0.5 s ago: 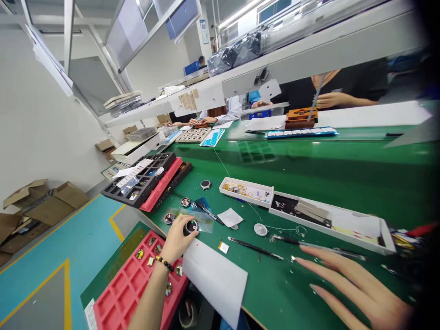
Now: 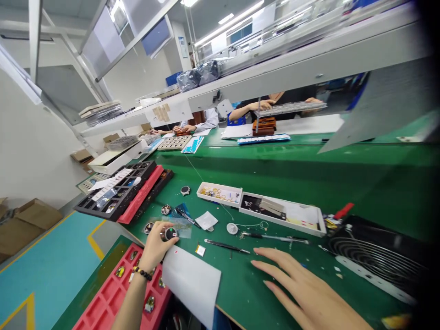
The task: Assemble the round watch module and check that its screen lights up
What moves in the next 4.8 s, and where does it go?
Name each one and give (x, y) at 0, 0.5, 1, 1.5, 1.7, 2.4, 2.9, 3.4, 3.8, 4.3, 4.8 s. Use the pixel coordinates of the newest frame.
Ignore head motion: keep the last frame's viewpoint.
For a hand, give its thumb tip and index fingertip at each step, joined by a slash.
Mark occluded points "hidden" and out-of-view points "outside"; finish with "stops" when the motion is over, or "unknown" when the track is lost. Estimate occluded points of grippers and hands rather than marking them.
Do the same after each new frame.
round smartwatch module with black back cover: (169, 234) (209, 239) (272, 246) (267, 247) (267, 249) (266, 252) (267, 249) (267, 250) (270, 252) (271, 243) (278, 260)
left hand: (175, 236)/(172, 227) (297, 264)/(315, 249) (275, 250)/(290, 231) (277, 253)/(286, 232) (279, 254)/(284, 232) (280, 258)/(288, 237) (279, 254)/(292, 235) (284, 259)/(296, 237) (288, 263)/(300, 239) (286, 252)/(284, 226) (279, 241)/(289, 234)
right hand: (269, 281)/(250, 261) (291, 247)/(271, 237) (305, 242)/(274, 237) (300, 253)/(288, 245) (302, 250)/(300, 256) (298, 260)/(300, 258) (303, 257)/(297, 253) (300, 256)/(300, 256) (301, 255)/(296, 251) (295, 251)/(287, 234) (289, 260)/(294, 244)

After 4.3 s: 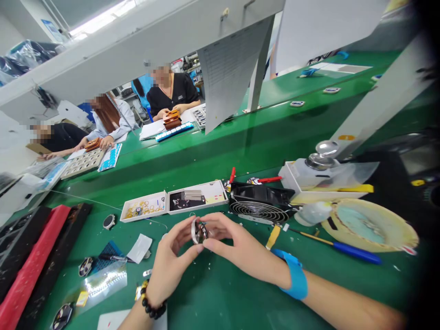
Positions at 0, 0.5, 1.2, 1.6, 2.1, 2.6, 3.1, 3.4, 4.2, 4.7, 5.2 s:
round smartwatch module with black back cover: (199, 231) (207, 240) (206, 244) (206, 245) (206, 245) (206, 245) (206, 245) (206, 245) (209, 239) (200, 231) (199, 242)
left hand: (201, 245)/(195, 217) (195, 236)/(202, 220) (193, 232)/(202, 229) (194, 234)/(203, 230) (194, 233)/(202, 232) (194, 234)/(202, 230) (192, 231)/(203, 229) (193, 232)/(201, 228) (187, 227)/(202, 221) (200, 237)/(203, 220) (203, 249)/(202, 218)
right hand: (204, 241)/(199, 224) (206, 249)/(205, 230) (206, 252)/(204, 233) (206, 253)/(206, 234) (205, 254)/(204, 235) (206, 253)/(204, 234) (205, 251)/(203, 233) (206, 253)/(204, 233) (208, 246)/(205, 228) (206, 236)/(204, 222) (201, 250)/(197, 233)

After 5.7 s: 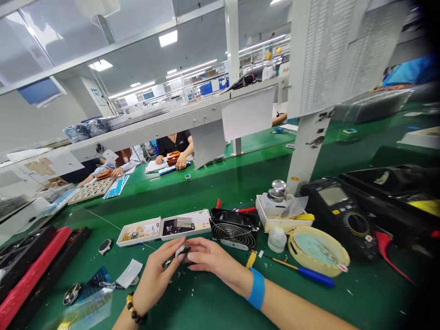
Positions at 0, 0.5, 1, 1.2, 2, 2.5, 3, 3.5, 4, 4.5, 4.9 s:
round smartwatch module with black back cover: (183, 253) (191, 249) (185, 258) (182, 260) (189, 265) (193, 268) (193, 269) (193, 269) (189, 266) stops
left hand: (182, 256)/(188, 240) (187, 264)/(190, 239) (184, 264)/(188, 244) (183, 267)/(180, 249) (187, 274)/(186, 255) (188, 275)/(189, 257) (187, 274)/(191, 256) (190, 277)/(193, 256) (196, 277)/(190, 252) (191, 272)/(190, 251) (194, 276)/(192, 255)
right hand: (188, 254)/(185, 245) (193, 244)/(182, 244) (185, 256)/(182, 247) (183, 258)/(179, 249) (194, 260)/(188, 255) (194, 254)/(193, 264) (194, 252)/(202, 267) (196, 248)/(197, 269) (191, 267)/(196, 268) (190, 272)/(195, 267) (191, 278)/(195, 272)

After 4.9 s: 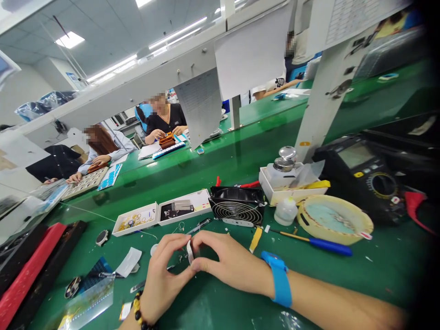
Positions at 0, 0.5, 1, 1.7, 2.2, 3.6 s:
round smartwatch module with black back cover: (190, 251) (193, 253) (188, 248) (189, 252) (192, 251) (191, 262)
left hand: (195, 261)/(190, 241) (197, 262)/(192, 241) (194, 258)/(185, 231) (183, 260)/(188, 250) (187, 261)/(187, 254) (186, 265)/(186, 256)
right hand: (190, 266)/(195, 258) (191, 276)/(199, 261) (194, 248)/(199, 252) (197, 248)/(188, 242) (194, 249)/(194, 249) (195, 262)/(191, 260)

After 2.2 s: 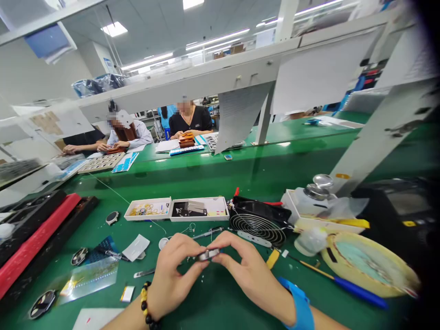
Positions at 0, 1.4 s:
round smartwatch module with black back cover: (208, 254) (208, 264)
right hand: (211, 253)/(210, 252) (212, 266)/(211, 263)

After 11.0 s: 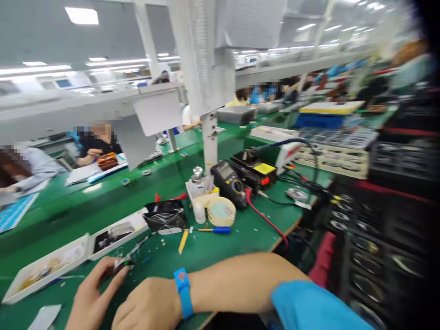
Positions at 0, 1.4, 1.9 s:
round smartwatch module with black back cover: (123, 265) (128, 256) (127, 260)
left hand: (126, 270)/(121, 265) (128, 263)/(125, 250) (124, 265)/(124, 261)
right hand: outside (131, 254)/(132, 256) (134, 257)/(127, 254)

